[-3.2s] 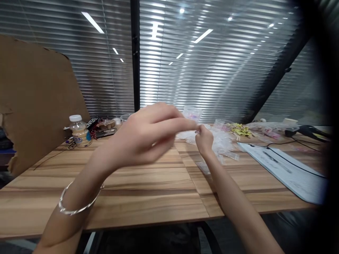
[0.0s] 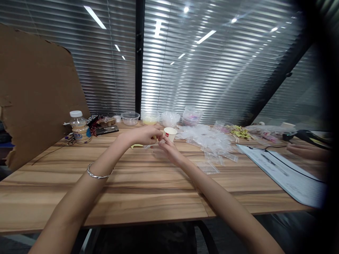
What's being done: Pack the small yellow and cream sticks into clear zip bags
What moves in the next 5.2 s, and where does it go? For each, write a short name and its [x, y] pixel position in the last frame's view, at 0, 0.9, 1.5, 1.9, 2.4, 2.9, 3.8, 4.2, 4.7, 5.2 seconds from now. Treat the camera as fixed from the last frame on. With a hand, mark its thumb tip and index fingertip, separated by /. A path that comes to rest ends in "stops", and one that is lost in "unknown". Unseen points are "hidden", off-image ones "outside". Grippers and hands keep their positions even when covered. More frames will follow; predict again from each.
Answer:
small yellow stick: [157, 140] [156, 141] [156, 144] [155, 144] [157, 147] [158, 152] [160, 152] [161, 152] [163, 156] [163, 158]
left hand: [156, 140]/[159, 143] [154, 139]/[161, 142] [153, 139]/[155, 141] [151, 139]/[155, 142] [153, 141]/[154, 145] [154, 143]/[157, 147] [153, 144]/[153, 146] [155, 145]/[158, 146] [157, 146]/[159, 147] [157, 148]/[159, 147]

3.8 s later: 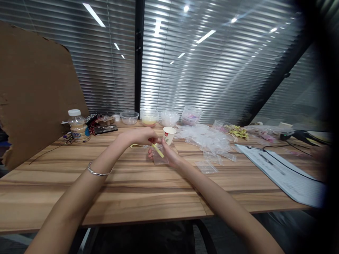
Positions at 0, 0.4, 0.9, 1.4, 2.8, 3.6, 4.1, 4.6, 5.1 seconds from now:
small yellow stick: [158, 151] [160, 152] [162, 156] [162, 157] [160, 158] stops
left hand: [151, 143]/[152, 146] [154, 144]/[156, 146] [156, 145]/[158, 146] [156, 147]/[158, 146] [157, 145]/[160, 146] [161, 143]/[160, 147] [162, 143]/[162, 146] stops

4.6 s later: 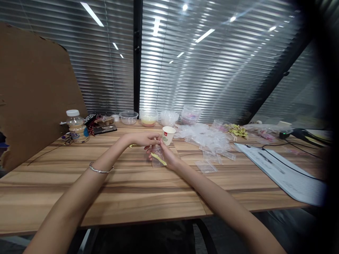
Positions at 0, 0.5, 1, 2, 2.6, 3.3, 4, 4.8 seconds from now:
left hand: [162, 143]/[161, 146] [163, 142]/[160, 145] [164, 144]/[162, 146] [156, 152]/[157, 150] [154, 155]/[155, 153] [151, 156]/[155, 154] [155, 152]/[155, 153] [154, 151]/[159, 146]
right hand: [161, 138]/[150, 144] [161, 139]/[150, 144] [160, 139]/[149, 146] [162, 136]/[153, 140] [160, 139]/[155, 139] [159, 140]/[155, 141] [160, 140]/[155, 140] [155, 147]/[154, 143]

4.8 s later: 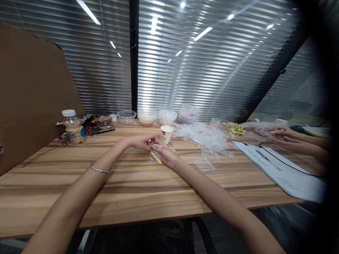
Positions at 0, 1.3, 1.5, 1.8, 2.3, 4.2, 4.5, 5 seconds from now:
clear zip bag: [155, 155] [155, 153] [155, 153] [155, 155] [155, 155] [153, 155] [150, 153] [145, 151]
small yellow stick: [156, 157] [156, 156] [157, 156] [156, 158] [155, 158] [155, 157] [151, 156] [146, 154]
left hand: [152, 150]/[157, 145] [153, 147]/[150, 152] [153, 147]/[149, 152] [152, 149]/[148, 154] [152, 149]/[147, 155] unknown

